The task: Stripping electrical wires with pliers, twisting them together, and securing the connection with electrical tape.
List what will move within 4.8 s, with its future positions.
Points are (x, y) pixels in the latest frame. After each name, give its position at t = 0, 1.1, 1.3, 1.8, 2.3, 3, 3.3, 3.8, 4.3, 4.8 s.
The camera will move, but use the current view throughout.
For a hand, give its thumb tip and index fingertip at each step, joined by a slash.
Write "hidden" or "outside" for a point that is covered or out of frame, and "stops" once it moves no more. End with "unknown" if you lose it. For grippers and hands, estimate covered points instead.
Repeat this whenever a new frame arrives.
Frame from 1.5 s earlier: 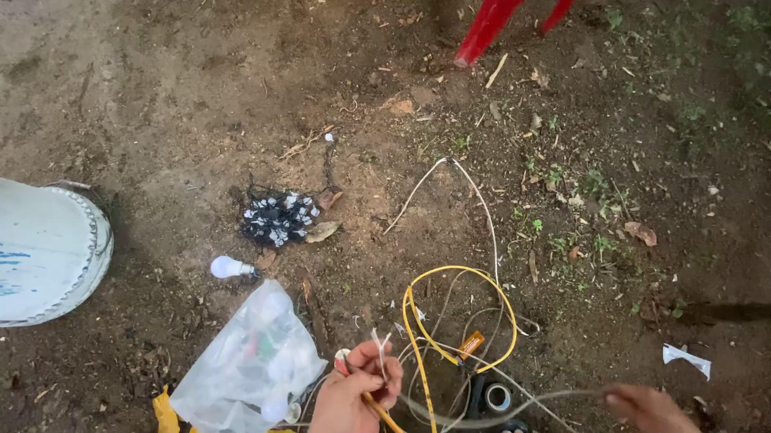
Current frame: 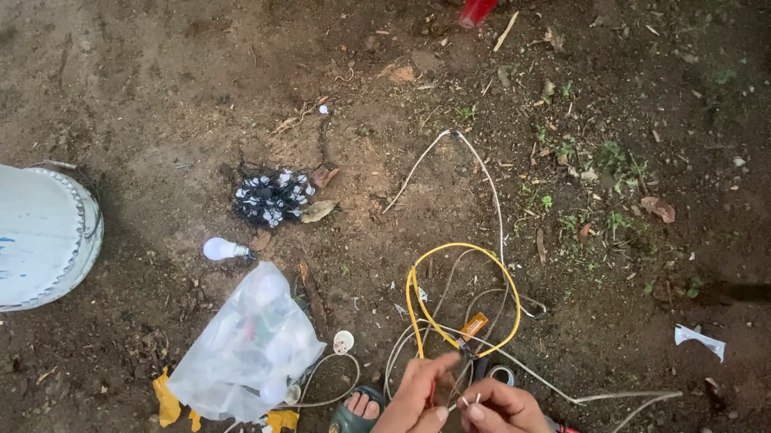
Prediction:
red-handled pliers: (564, 428) (564, 428) (564, 428) (564, 428) (564, 428) outside (560, 423) (534, 379) (515, 386) (479, 417)
left hand: (438, 414)/(456, 358) (446, 417)/(440, 409) (447, 416)/(444, 410) (438, 423)/(437, 418) (437, 397)/(446, 395) (451, 399)/(455, 398) (455, 395)/(460, 395) (448, 398)/(453, 396) (445, 390)/(441, 382) (444, 393)/(447, 392)
right hand: (474, 414)/(465, 408) (462, 420)/(459, 412) (462, 420)/(459, 410) (446, 420)/(455, 416) (525, 389)/(521, 374) outside outside (563, 404)/(507, 380) outside (463, 425)/(463, 383)

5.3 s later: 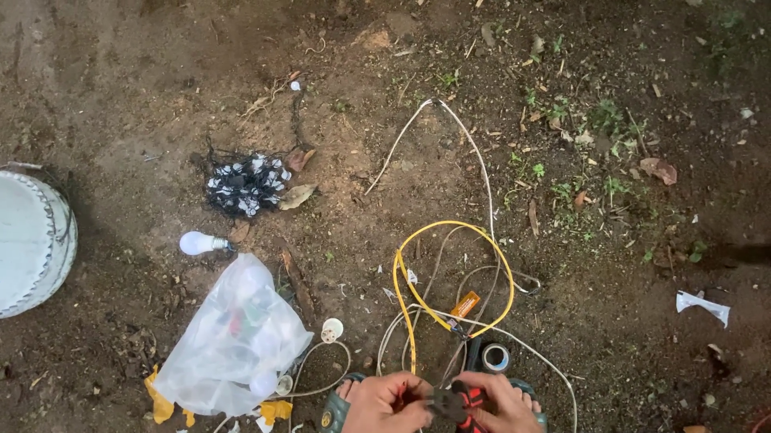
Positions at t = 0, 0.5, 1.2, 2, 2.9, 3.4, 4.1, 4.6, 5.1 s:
left hand: (427, 415)/(433, 404) (424, 414)/(427, 409) (420, 416)/(425, 408) (417, 407)/(423, 405) (420, 414)/(421, 405) (422, 418)/(428, 406) (417, 416)/(420, 415) (408, 430)/(423, 430) (414, 420)/(418, 415)
right hand: (467, 411)/(462, 383) (468, 409)/(457, 379) (478, 419)/(469, 399) (475, 416)/(464, 399) (451, 416)/(447, 387) (466, 419)/(459, 404) (452, 414)/(445, 379) (464, 417)/(458, 412) (449, 416)/(443, 383)

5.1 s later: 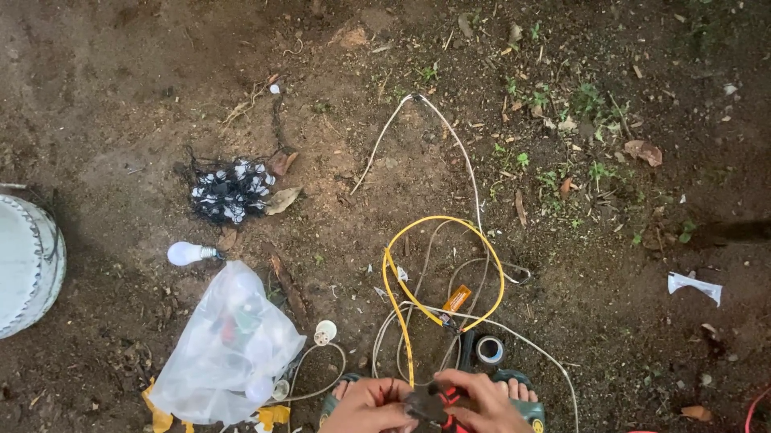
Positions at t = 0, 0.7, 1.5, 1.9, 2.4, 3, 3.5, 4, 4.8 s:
red-handled pliers: (441, 408) (446, 414) (444, 369) (446, 373) (472, 390) (449, 403) (449, 408) (451, 407) (449, 413)
left hand: (409, 419)/(414, 413) (414, 413)/(418, 410) (414, 385)/(416, 383) (426, 403)/(433, 396) (404, 380)/(410, 374) (414, 401)/(420, 396) (410, 410)/(418, 403) (413, 406)/(420, 402) (418, 405)/(419, 403)
right hand: (447, 412)/(440, 379) (459, 409)/(462, 396) (422, 417)/(417, 389) (434, 421)/(446, 424) (457, 428)/(459, 363) (443, 405)/(444, 368) (457, 403)/(447, 380) (461, 404)/(453, 384) (462, 413)/(456, 400)

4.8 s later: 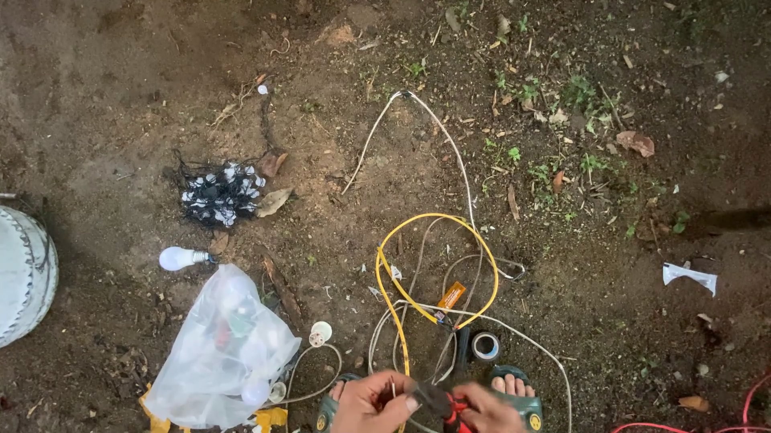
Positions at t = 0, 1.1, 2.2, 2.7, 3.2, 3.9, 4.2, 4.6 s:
red-handled pliers: (448, 409) (446, 406) (446, 408) (449, 406) (509, 344) outside stops
yellow cable: (379, 249) (380, 251) (381, 250) (381, 250) (384, 251) (380, 260) (401, 309) (399, 374)
off-white cable: (394, 307) (394, 309) (395, 307) (396, 307) (398, 309) (397, 320) (495, 391) (489, 403)
left hand: (415, 402)/(416, 400) (417, 407)/(419, 400) (415, 404)/(412, 406) (414, 407)/(414, 409) (410, 390)/(414, 389) (419, 401)/(418, 395) (436, 423)/(436, 423) (430, 423)/(433, 373)
right hand: (462, 408)/(456, 395) (459, 407)/(451, 381) (447, 414)/(442, 390) (460, 402)/(455, 394) (493, 375)/(490, 382) (490, 370)/(487, 341) outside/(434, 420) (488, 421)/(482, 398)

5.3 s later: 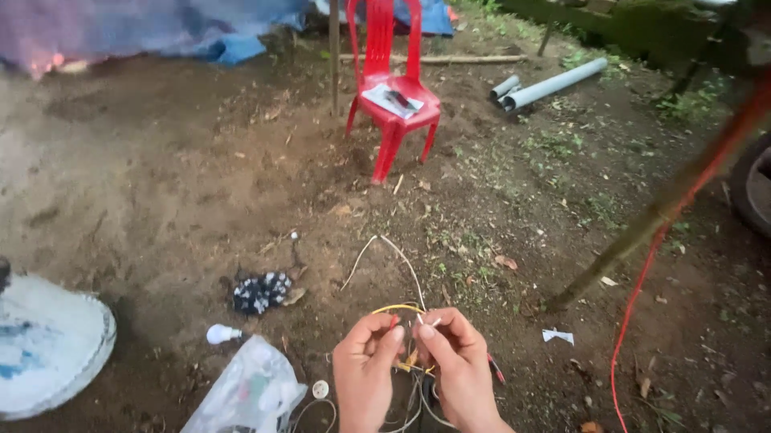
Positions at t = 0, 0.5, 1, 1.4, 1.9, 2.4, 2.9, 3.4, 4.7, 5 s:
yellow cable: (376, 312) (374, 317) (369, 300) (370, 297) (337, 307) (319, 302) (304, 289) (321, 284) stops
off-white cable: (422, 387) (429, 402) (444, 426) outside outside outside (428, 431) stops
left hand: (398, 341)/(399, 328) (424, 363)/(427, 355) (458, 384)/(464, 370) (465, 391)/(469, 378) (429, 402)/(433, 395) (423, 407)/(419, 405) (412, 394)/(411, 387) (416, 389)/(417, 384) (408, 383)/(408, 378) (409, 393)/(408, 384)
right hand: (424, 335)/(424, 332) (441, 375)/(438, 365) (467, 378)/(462, 365) (469, 378)/(464, 366) (478, 397)/(475, 378) (434, 395)/(430, 399) (430, 378)/(429, 376) (451, 383)/(446, 380) (425, 376)/(418, 372) (424, 379)/(420, 373)

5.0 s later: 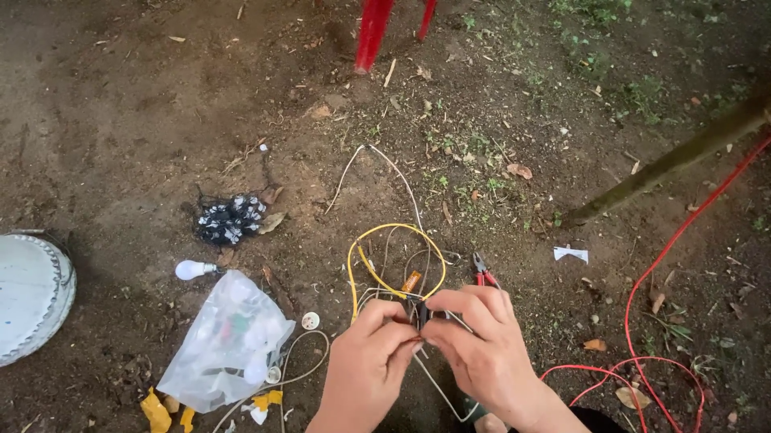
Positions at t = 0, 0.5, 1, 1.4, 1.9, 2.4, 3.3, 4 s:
yellow cable: (353, 247) (359, 247) (357, 249) (358, 248) (363, 250) (361, 249) (361, 251) (366, 264)
off-white cable: (430, 379) (433, 379) (436, 372) (411, 338) (403, 359) (400, 367) (406, 362) (419, 352)
left hand: (415, 348)/(416, 338) (408, 333)/(408, 325) (404, 340)/(411, 336) (408, 345)/(413, 343) (404, 343)/(411, 347) (406, 345)/(415, 355) (411, 340)/(415, 343) (378, 326)/(390, 318)
right hand: (430, 338)/(427, 330) (417, 352)/(413, 315) (418, 338)/(413, 322) (422, 341)/(413, 329) (430, 340)/(414, 330) (426, 346)/(420, 336) (430, 344)/(420, 327) (505, 308)/(504, 302)

